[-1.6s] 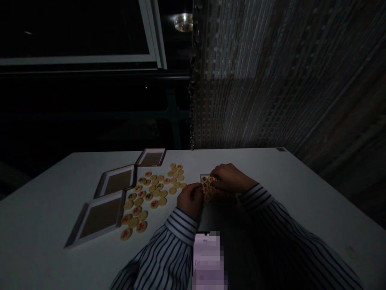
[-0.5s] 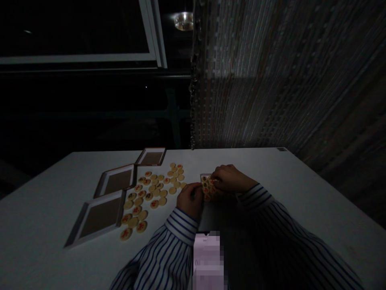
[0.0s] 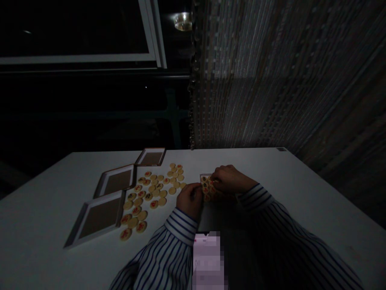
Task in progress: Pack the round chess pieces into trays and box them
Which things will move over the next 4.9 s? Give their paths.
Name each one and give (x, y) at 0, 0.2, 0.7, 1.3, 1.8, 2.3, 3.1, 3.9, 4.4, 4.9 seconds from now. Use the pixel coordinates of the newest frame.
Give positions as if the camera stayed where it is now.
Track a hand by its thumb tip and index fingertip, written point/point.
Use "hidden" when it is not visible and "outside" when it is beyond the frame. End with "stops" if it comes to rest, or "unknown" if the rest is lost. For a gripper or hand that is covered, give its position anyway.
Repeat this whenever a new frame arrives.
round wooden chess piece with red character: (180, 167) (180, 167) (180, 167) (180, 167) (180, 167) (180, 167) (180, 167) (179, 165) (179, 159) (186, 160)
left hand: (199, 188)/(202, 185) (199, 189)/(202, 185) (198, 188)/(200, 184) (176, 176)/(176, 172) (185, 202)/(187, 198) (187, 191)/(190, 185) (172, 179)/(171, 171) (171, 179)/(170, 171) (171, 178)/(170, 171) (174, 174)/(175, 169)
right hand: (216, 184)/(214, 182) (215, 180)/(213, 179) (218, 169)/(216, 169) (219, 164)/(216, 163) (216, 167)/(213, 166) (211, 170)/(207, 167) (184, 163)/(182, 162) (179, 167)/(180, 168) (178, 161)/(176, 159) (187, 163)/(182, 158)

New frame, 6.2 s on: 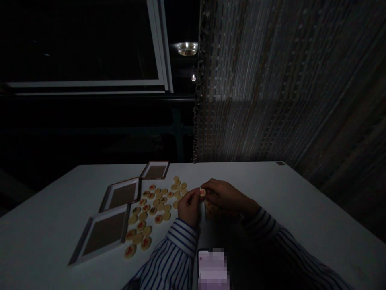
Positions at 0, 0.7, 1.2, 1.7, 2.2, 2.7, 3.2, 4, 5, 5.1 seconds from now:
round wooden chess piece with red character: (203, 193) (202, 194) (203, 194) (203, 192) (203, 192) (207, 187) (208, 186) (208, 194) stops
left hand: (199, 192)/(201, 189) (203, 193)/(201, 192) (201, 192)/(201, 191) (200, 193)/(201, 190) (201, 193)/(201, 191) (209, 201)/(205, 191) unknown
right hand: (205, 195)/(200, 190) (204, 195)/(201, 192) (205, 196)/(201, 192) (206, 195)/(202, 190) (205, 195)/(201, 191) (210, 190)/(207, 185) (211, 190)/(207, 184) (210, 197)/(207, 194) (212, 197)/(210, 196) (212, 197)/(210, 196)

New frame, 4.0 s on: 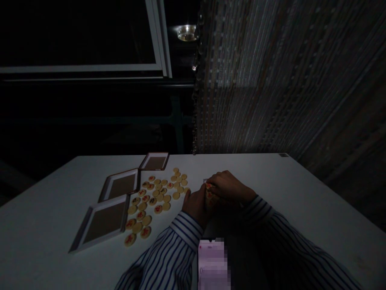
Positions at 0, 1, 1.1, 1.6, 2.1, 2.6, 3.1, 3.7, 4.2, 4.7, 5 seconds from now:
left hand: (216, 206)/(208, 184) (216, 206)/(208, 184) (216, 205)/(208, 184) (216, 207)/(208, 184) (216, 206)/(208, 184) (216, 207)/(209, 184) (217, 206)/(209, 184) (215, 210)/(205, 183) (214, 205)/(205, 183) (201, 192)/(200, 186) (187, 202)/(190, 201)
right hand: (210, 188)/(208, 185) (213, 188)/(210, 188) (213, 188)/(210, 188) (214, 189)/(212, 189) (214, 189)/(211, 190) (214, 190)/(211, 190) (213, 187)/(209, 186) (219, 175)/(216, 174) (222, 175)/(218, 174) (223, 177)/(218, 176) (217, 180)/(214, 182)

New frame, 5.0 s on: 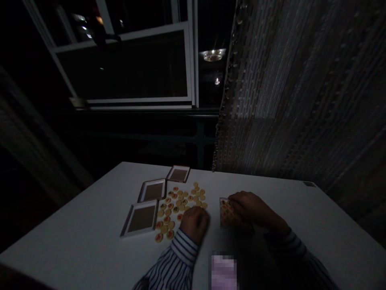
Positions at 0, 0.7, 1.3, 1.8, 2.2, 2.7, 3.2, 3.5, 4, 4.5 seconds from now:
round wooden chess piece with red character: (176, 189) (176, 189) (176, 189) hidden hidden hidden (177, 186) (178, 186) (187, 189) (200, 193)
left hand: (205, 215)/(207, 215) (178, 203)/(179, 201) (172, 193)/(172, 187) (175, 189)/(176, 187) (176, 189)/(176, 185) (176, 188)/(177, 185) (177, 186)/(178, 180) (179, 187)/(180, 181) (188, 191)/(188, 183) (201, 195)/(201, 187)
right hand: (232, 201)/(229, 202) (220, 203)/(216, 203) (198, 197)/(198, 197) (199, 197)/(198, 197) (201, 196)/(200, 198) (201, 197)/(198, 196) (201, 196)/(195, 189) (202, 198)/(198, 190) (207, 203)/(204, 185) (219, 195)/(222, 202)

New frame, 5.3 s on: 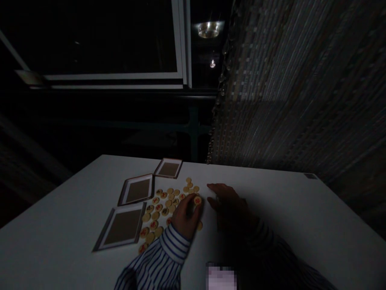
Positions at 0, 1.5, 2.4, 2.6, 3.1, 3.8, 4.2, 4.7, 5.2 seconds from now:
left hand: (199, 206)/(195, 195) (199, 204)/(197, 201) (195, 202)/(193, 198) (196, 202)/(194, 198) (198, 204)/(197, 199) (199, 204)/(199, 202) stops
right hand: (209, 201)/(207, 186) (207, 204)/(200, 201) (207, 204)/(199, 200) (207, 205)/(199, 200) (205, 204)/(197, 200) (207, 203)/(202, 199) (208, 203)/(204, 200) (206, 204)/(200, 200) (205, 208)/(200, 203)

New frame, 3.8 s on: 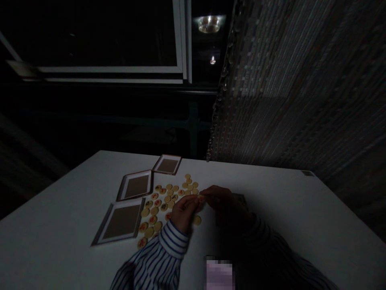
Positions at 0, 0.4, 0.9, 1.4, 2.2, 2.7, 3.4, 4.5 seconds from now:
round wooden chess piece with red character: (201, 198) (202, 199) (202, 199) (203, 199) (221, 187) hidden hidden hidden
left hand: (198, 200)/(198, 197) (198, 200)/(199, 196) (199, 200)/(198, 196) (200, 201)/(199, 196) (214, 222)/(218, 212) (215, 226)/(220, 216) stops
right hand: (206, 199)/(201, 194) (207, 198)/(203, 195) (205, 199)/(199, 196) (204, 203)/(199, 198) (222, 191)/(219, 186) (221, 193)/(222, 193) (219, 195)/(224, 198) (220, 197)/(222, 199)

